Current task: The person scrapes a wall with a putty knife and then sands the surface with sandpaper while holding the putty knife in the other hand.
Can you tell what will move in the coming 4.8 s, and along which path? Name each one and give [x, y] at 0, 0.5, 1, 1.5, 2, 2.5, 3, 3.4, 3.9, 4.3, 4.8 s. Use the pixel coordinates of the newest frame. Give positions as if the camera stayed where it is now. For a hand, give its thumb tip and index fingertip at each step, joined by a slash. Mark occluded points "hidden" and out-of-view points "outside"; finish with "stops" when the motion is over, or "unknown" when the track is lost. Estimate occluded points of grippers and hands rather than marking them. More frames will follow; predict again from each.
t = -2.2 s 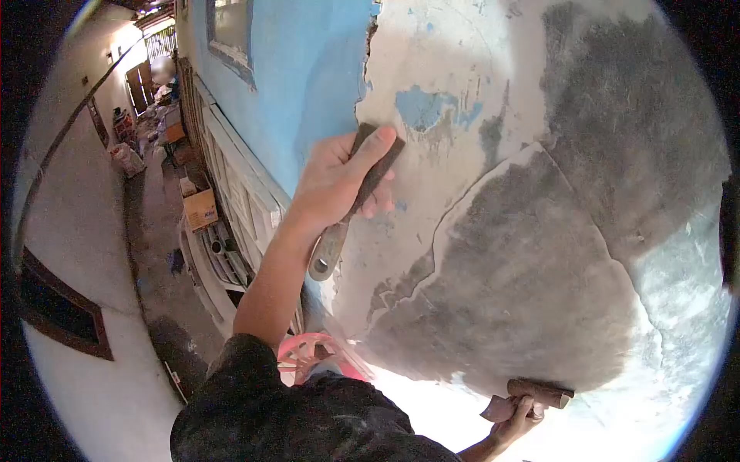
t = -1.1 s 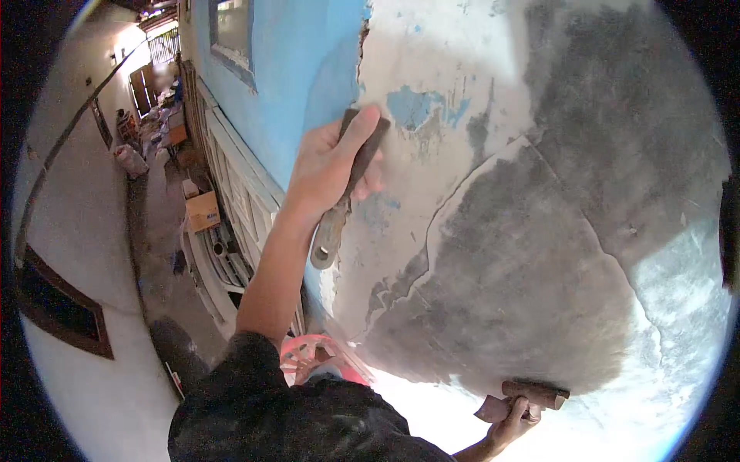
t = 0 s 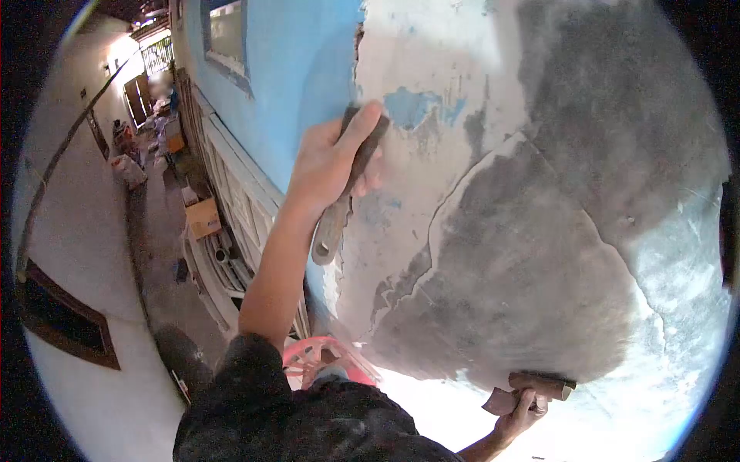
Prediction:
metal putty knife: [346, 185] [360, 192] [384, 212] [388, 192] [386, 204] [389, 204] [398, 177] [395, 181] [393, 179] [390, 181] [384, 186]
left hand: [381, 96]/[373, 143] [372, 115]/[379, 149] [430, 144]/[421, 176] [442, 112]/[431, 156] [438, 126]/[427, 170] [442, 121]/[430, 162] [456, 86]/[440, 133] [454, 93]/[435, 138] [456, 91]/[435, 137] [449, 98]/[432, 145] [438, 105]/[422, 152]

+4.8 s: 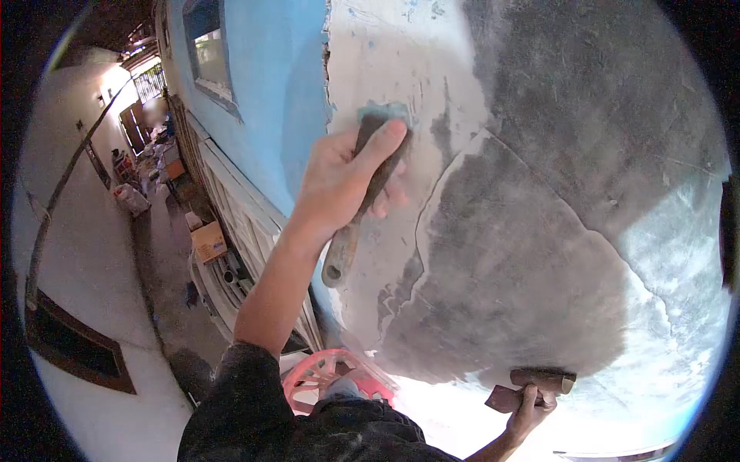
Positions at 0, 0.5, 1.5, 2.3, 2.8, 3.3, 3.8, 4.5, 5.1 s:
metal putty knife: [360, 199] [358, 193] [393, 344] [360, 332] [338, 323] [328, 318] [322, 315] [310, 315] [319, 316]
small flat sandpaper piece: [503, 400] [503, 398] [435, 348] [471, 357] [564, 321] [524, 125] [452, 154] [481, 131] [504, 122]
rolled brown sandpaper sheet: [542, 380] [542, 380] [414, 390] [374, 357] [351, 337] [345, 316] [340, 313] [326, 309] [335, 311]
left hand: [401, 115]/[395, 161] [403, 111]/[395, 160] [399, 360]/[404, 346] [355, 320]/[352, 322] [357, 316]/[365, 313] [349, 312]/[350, 319] [341, 311]/[345, 316] [325, 303]/[333, 297] [334, 307]/[345, 301]
right hand: [532, 384]/[529, 382] [530, 384]/[526, 382] [424, 371]/[428, 366] [470, 359]/[466, 341] [541, 342]/[600, 323] [532, 216]/[499, 135] [413, 233]/[447, 143] [444, 205]/[483, 113] [440, 202]/[485, 108]

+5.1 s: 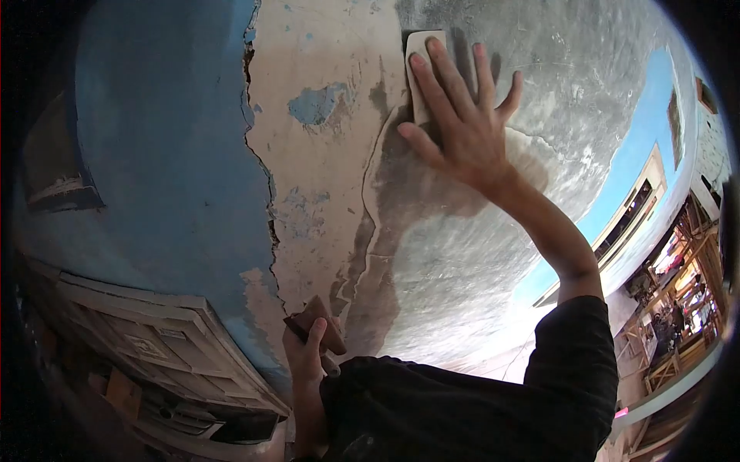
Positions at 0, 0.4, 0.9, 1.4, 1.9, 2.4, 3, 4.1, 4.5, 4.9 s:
metal putty knife: [311, 343] [306, 342] [308, 332] [312, 323] [303, 327] [357, 344] hidden [375, 344] [328, 309] [312, 290]
small flat sandpaper piece: [427, 75] [398, 114] [386, 82] [386, 89] [383, 93] [419, 80] [392, 109] [394, 99] [383, 86] [383, 93]
rolled brown sandpaper sheet: [320, 326] [315, 325] [320, 316] [323, 316] [313, 312] [360, 342] [376, 377] [377, 342] [334, 303] [316, 285]
left hand: [320, 321]/[318, 313] [317, 318]/[315, 313] [324, 309]/[323, 303] [329, 305]/[328, 300] [325, 316]/[325, 310] [365, 357]/[364, 338] [379, 386]/[374, 375] [383, 351]/[382, 340] [349, 305]/[343, 295] [333, 285]/[335, 288]
right hand: [391, 147]/[409, 70] [368, 185]/[382, 106] [360, 154]/[382, 72] [347, 162]/[343, 95] [362, 150]/[370, 81] [381, 142]/[394, 73] [364, 190]/[360, 117] [370, 149]/[384, 75] [354, 155]/[342, 89] [363, 164]/[350, 100]

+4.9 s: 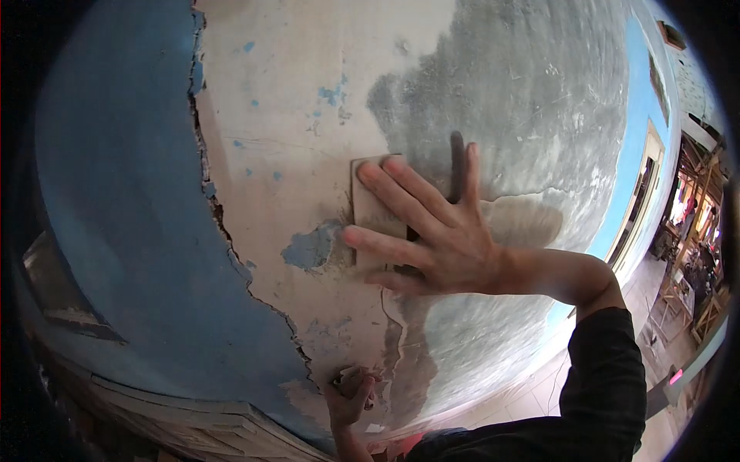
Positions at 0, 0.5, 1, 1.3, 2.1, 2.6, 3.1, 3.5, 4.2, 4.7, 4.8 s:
small flat sandpaper piece: [379, 211] [391, 235] [391, 223] [395, 101] [435, 67] [426, 33] [420, 7] [415, 10] [408, 7] [433, 90] [441, 72]
right hand: [376, 292]/[346, 241] [381, 314]/[361, 262] [382, 285]/[370, 208] [370, 197]/[390, 77] [393, 156]/[438, 33] [381, 124]/[434, 3] [379, 94]/outside [381, 105]/outside [352, 117]/outside [398, 191]/[419, 66] [406, 146]/[431, 32]

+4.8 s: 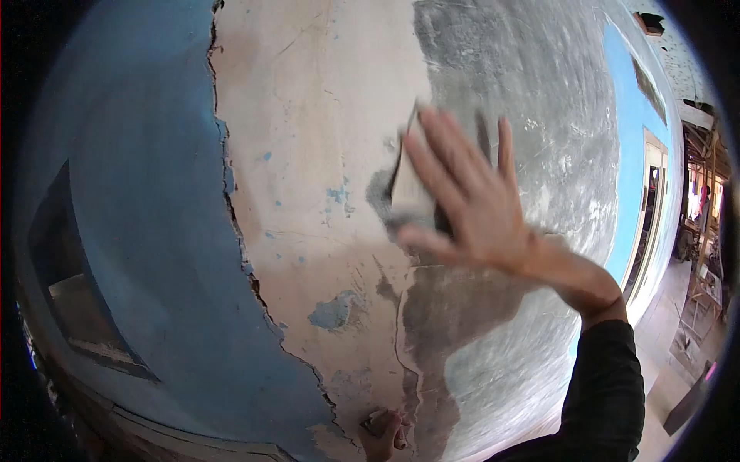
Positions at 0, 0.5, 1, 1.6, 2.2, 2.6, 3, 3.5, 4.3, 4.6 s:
metal putty knife: [382, 429] [383, 427] [382, 431] [388, 435] [389, 439] [397, 441] [407, 444] [401, 460] [400, 448] [390, 450]
small flat sandpaper piece: [421, 164] [427, 88] [420, 118] [406, 131] [440, 61] [402, 127] [400, 133] [453, 53] [419, 128] [424, 109]
rolled brown sandpaper sheet: [384, 424] [385, 423] [385, 426] [391, 428] [392, 432] [398, 431] [410, 434] [405, 452] [405, 438] [394, 440]
left hand: [392, 413]/[394, 425] [392, 412]/[398, 422] [393, 413]/[397, 422] [398, 414]/[403, 425] [399, 420]/[403, 433] [405, 421]/[410, 434] [420, 423]/[423, 437] [417, 444]/[414, 455] [414, 432]/[416, 439] [402, 431]/[405, 437]
right hand: [399, 230]/[409, 129] [386, 173]/[422, 67] [392, 221]/[407, 95] [382, 232]/[389, 95] [388, 174]/[421, 50] [385, 231]/[385, 94] [390, 237]/[378, 113] [398, 123]/[443, 33] [381, 257]/[379, 134] [374, 259]/[381, 128]

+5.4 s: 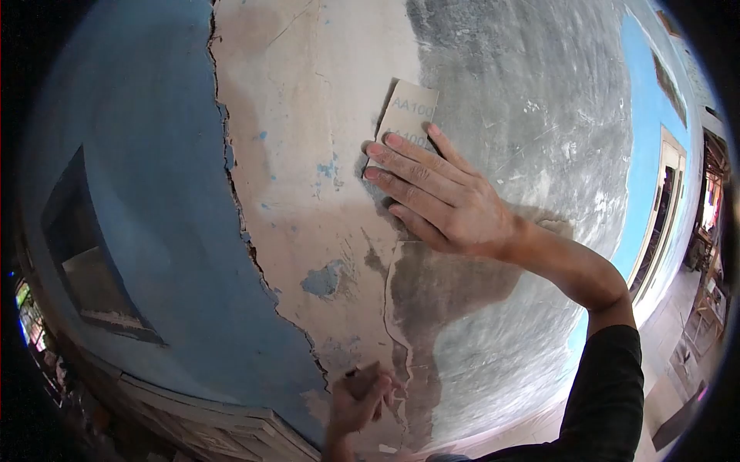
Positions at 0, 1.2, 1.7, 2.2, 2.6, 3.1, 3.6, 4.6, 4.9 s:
metal putty knife: [361, 386] [427, 180] [574, 225] [554, 305] [559, 307] [553, 310] stops
small flat sandpaper piece: [402, 129] [447, 100] [419, 121] [397, 74] [390, 78] [416, 94] [425, 154] [400, 121] [378, 69]
rolled brown sandpaper sheet: [368, 381] [432, 166] [578, 212] [560, 295] [568, 297] [562, 300] stops
left hand: [386, 375]/[394, 381] [449, 127]/[450, 125] [461, 172]/[433, 99] [409, 101]/[407, 66] [380, 115]/[405, 89] [453, 150]/[419, 92] [477, 200]/[436, 135] [467, 191]/[416, 118] [437, 141]/[394, 65]
right hand: [401, 215]/[377, 175] [469, 224]/[459, 190] [577, 240]/[563, 240] [563, 307]/[551, 310] [566, 305]/[552, 313] [562, 310]/[552, 315] [557, 318]/[551, 315] [562, 316]/[555, 309] [563, 314]/[554, 312]

